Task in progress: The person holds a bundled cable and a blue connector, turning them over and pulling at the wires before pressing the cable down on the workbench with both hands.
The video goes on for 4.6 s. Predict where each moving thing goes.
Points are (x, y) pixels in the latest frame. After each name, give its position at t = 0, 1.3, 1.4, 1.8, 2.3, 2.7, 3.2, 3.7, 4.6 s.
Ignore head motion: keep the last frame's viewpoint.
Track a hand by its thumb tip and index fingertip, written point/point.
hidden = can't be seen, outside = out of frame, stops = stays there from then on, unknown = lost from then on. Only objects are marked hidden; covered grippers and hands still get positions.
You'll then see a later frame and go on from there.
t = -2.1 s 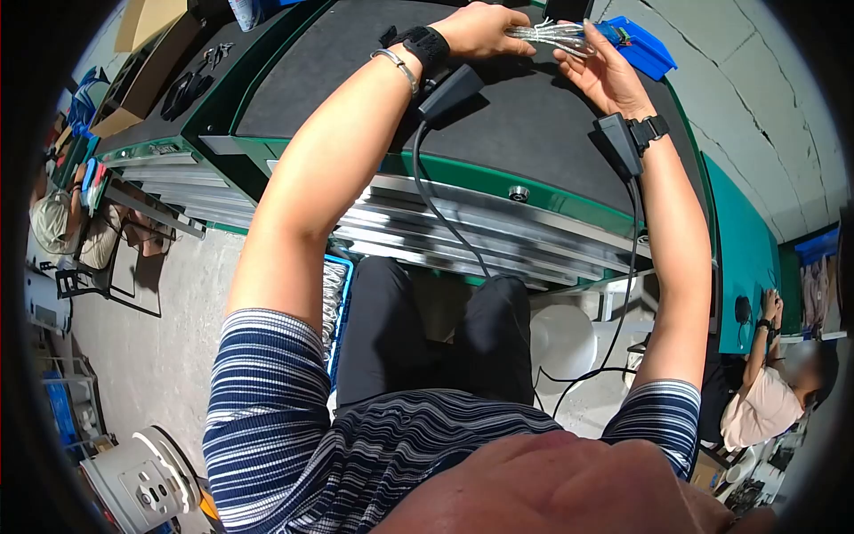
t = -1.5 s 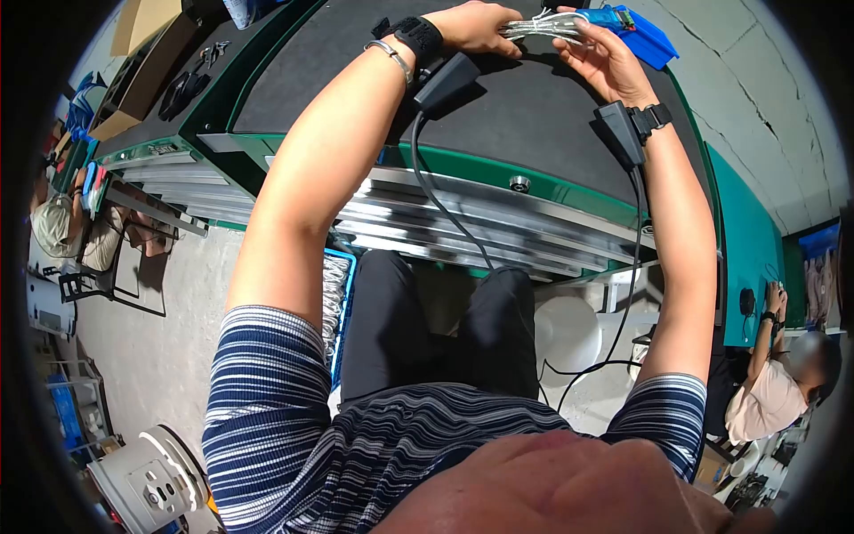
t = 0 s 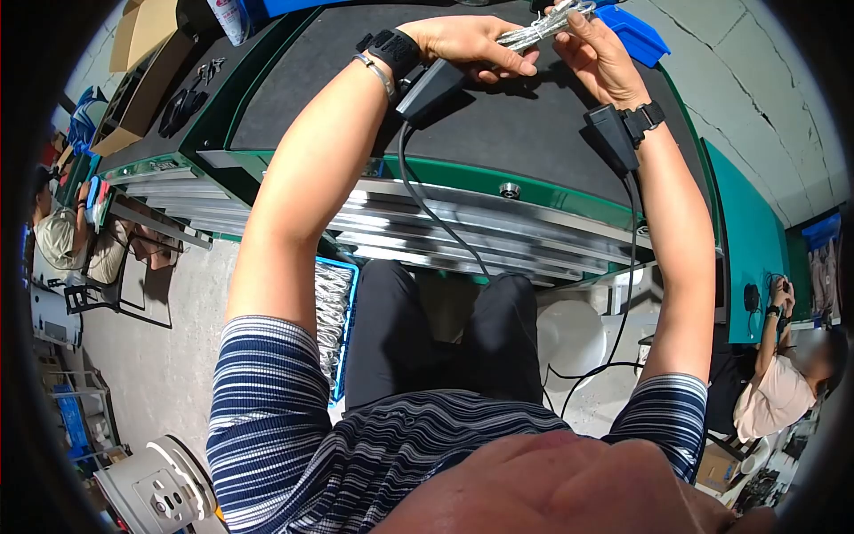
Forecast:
bundled silver cable with blue connector: (551, 23) (553, 19) (553, 18) (555, 16) (560, 16) (559, 26) (567, 13) (570, 11) (575, 14)
left hand: (538, 77)/(524, 75) (526, 68)/(516, 62) (523, 58)/(517, 50) (527, 55)/(519, 47) (533, 48)/(532, 38) (533, 24)/(541, 38) (522, 13)/(512, 18) (510, 7)/(508, 3) outside
right hand: (573, 14)/(562, 9) (594, 3)/(573, 4) (600, 5)/(578, 6) (602, 7)/(584, 6) (602, 9)/(586, 12) (589, 14)/(573, 14) (591, 10)/(585, 8) (599, 7)/(591, 7) (591, 6)/(582, 7)

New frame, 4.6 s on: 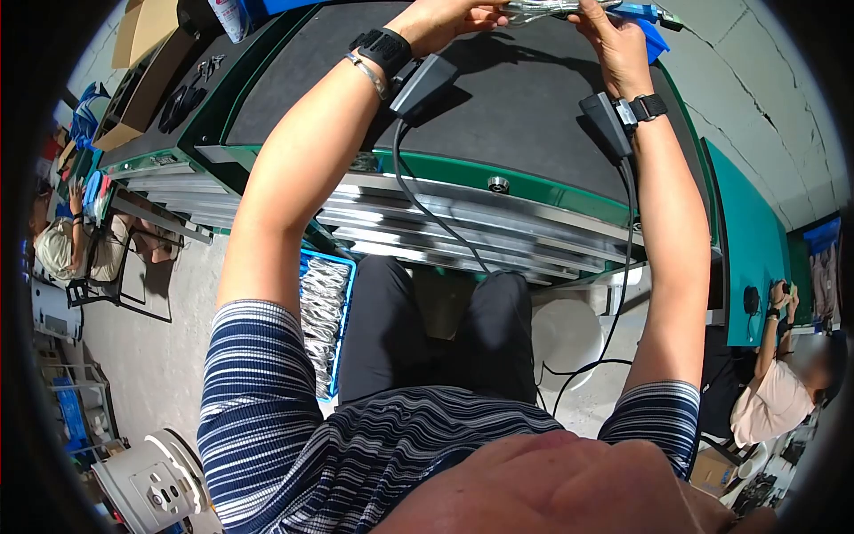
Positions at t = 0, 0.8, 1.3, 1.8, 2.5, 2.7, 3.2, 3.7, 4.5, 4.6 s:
bundled silver cable with blue connector: (568, 7) (542, 17) (543, 15) (541, 9) (538, 18) (534, 22) stops
left hand: outside (530, 55)/(517, 56) (536, 42)/(532, 52) (515, 40)/(503, 32) (518, 43)/(504, 30) (523, 48)/(513, 45) (515, 48)/(513, 56) (512, 53)/(507, 45) (510, 43)/(496, 35) (509, 48)/(498, 39)
right hand: outside outside/(552, 4) outside/(559, 0) outside/(541, 11) (571, 10)/(549, 13) (570, 12)/(549, 12) (570, 15)/(552, 12) (574, 8)/(544, 15) (563, 16)/(536, 18) (561, 15)/(535, 18)

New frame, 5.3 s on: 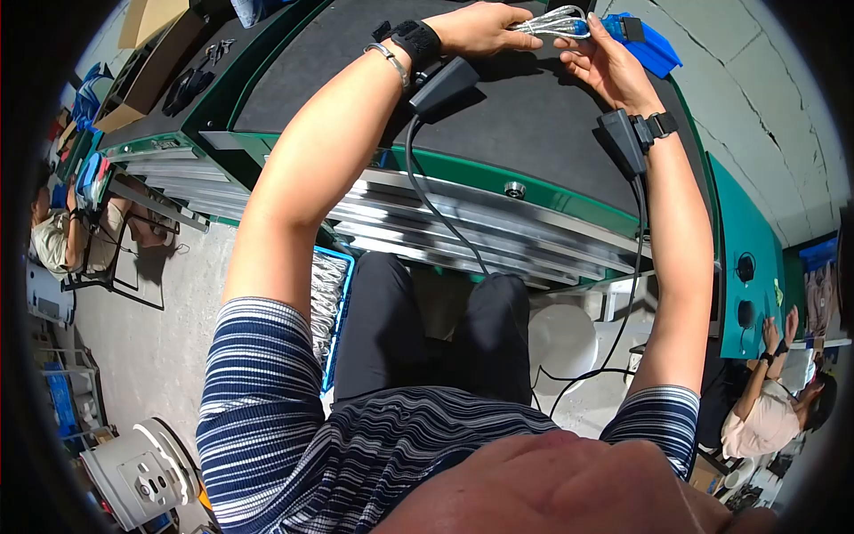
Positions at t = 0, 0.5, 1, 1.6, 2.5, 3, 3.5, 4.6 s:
left hand: (536, 45)/(531, 34) (533, 51)/(522, 42) (538, 64)/(528, 44) (539, 51)/(524, 35) (546, 46)/(533, 52) (545, 32)/(528, 39) (544, 32)/(528, 39) (540, 41)/(524, 48)
right hand: (597, 23)/(565, 28) (594, 22)/(564, 32) (599, 20)/(576, 28) (607, 20)/(580, 20) (606, 12)/(575, 24) (597, 22)/(577, 22) (594, 24)/(575, 22) (583, 32)/(581, 10)

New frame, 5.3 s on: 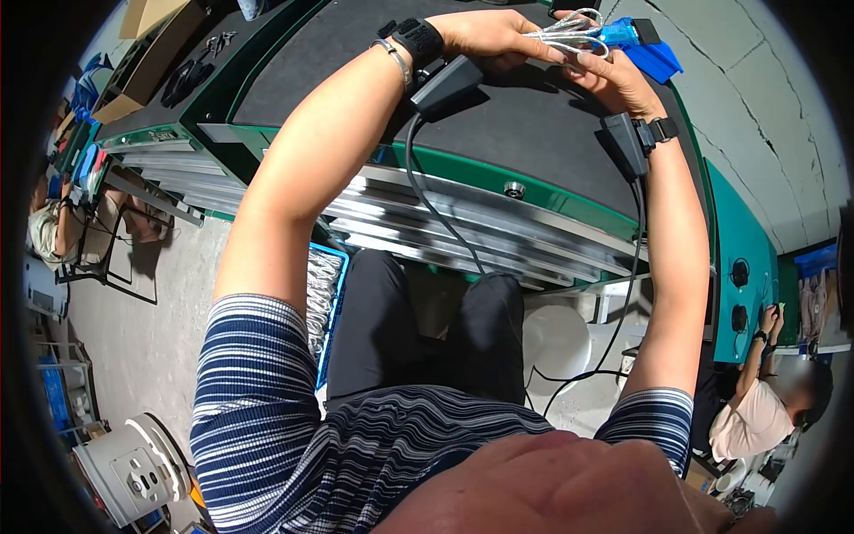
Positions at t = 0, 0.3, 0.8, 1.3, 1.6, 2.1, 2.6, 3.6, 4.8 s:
left hand: (560, 59)/(535, 68) (560, 65)/(532, 71) (557, 74)/(526, 73) (551, 76)/(522, 73) (565, 74)/(543, 71) (566, 58)/(545, 71) (565, 61)/(547, 70) (565, 55)/(567, 56) (565, 42)/(560, 67)
right hand: (580, 55)/(558, 22) (574, 52)/(561, 22) (567, 57)/(558, 28) (568, 59)/(556, 30) (567, 49)/(559, 34) (588, 39)/(566, 21) (582, 34)/(565, 22) (593, 15)/(576, 19) (602, 23)/(565, 10)

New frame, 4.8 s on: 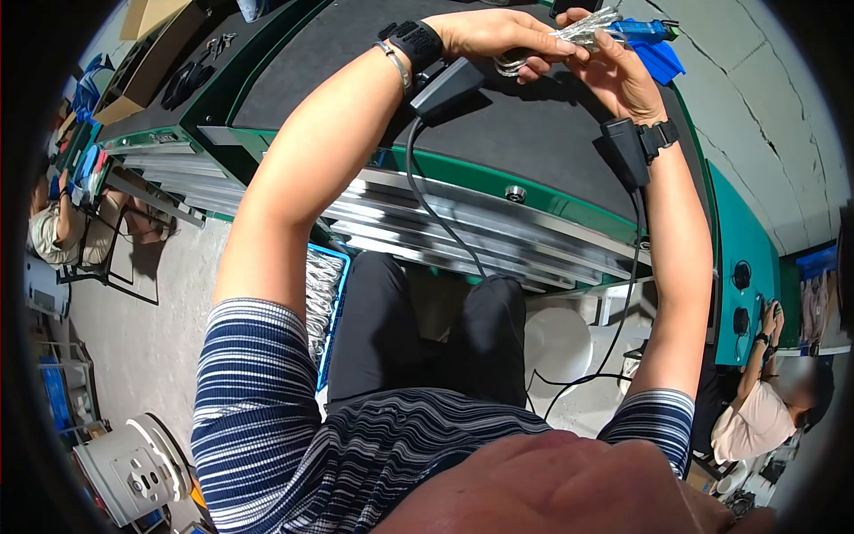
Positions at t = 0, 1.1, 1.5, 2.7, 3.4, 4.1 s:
left hand: (567, 44)/(562, 70) (565, 57)/(566, 66) (557, 51)/(569, 56) (559, 69)/(553, 72) stops
right hand: (604, 26)/(567, 12) (592, 19)/(583, 22) (593, 20)/(577, 19) (586, 22)/(574, 26) stops

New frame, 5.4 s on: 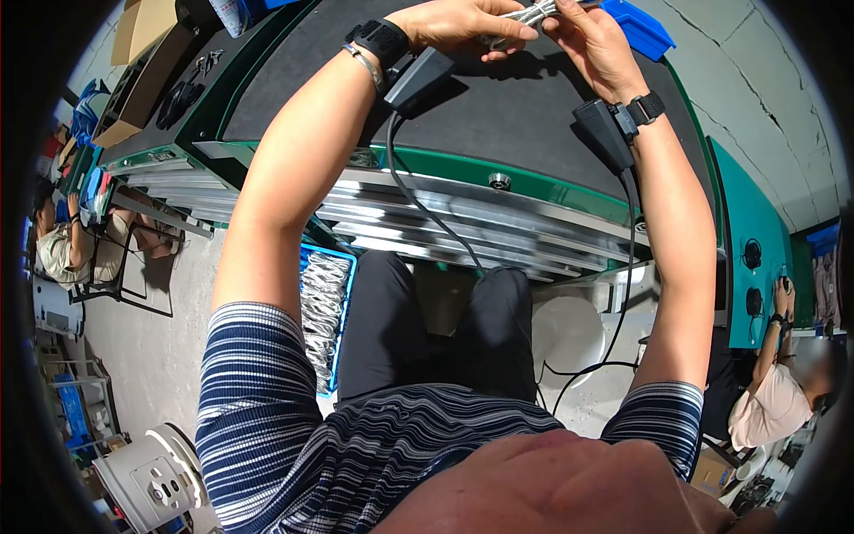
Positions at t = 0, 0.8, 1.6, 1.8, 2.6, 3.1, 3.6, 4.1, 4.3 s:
left hand: (533, 30)/(534, 39) (544, 39)/(545, 50) (529, 14)/(528, 14) (524, 22)/(523, 17) (521, 29)/(517, 12) (514, 43)/(515, 21) (508, 40)/(520, 23) stops
right hand: outside outside/(552, 6) outside outside/(563, 1) (559, 5)/(546, 13) (547, 13)/(530, 17) (546, 19)/(535, 22) stops

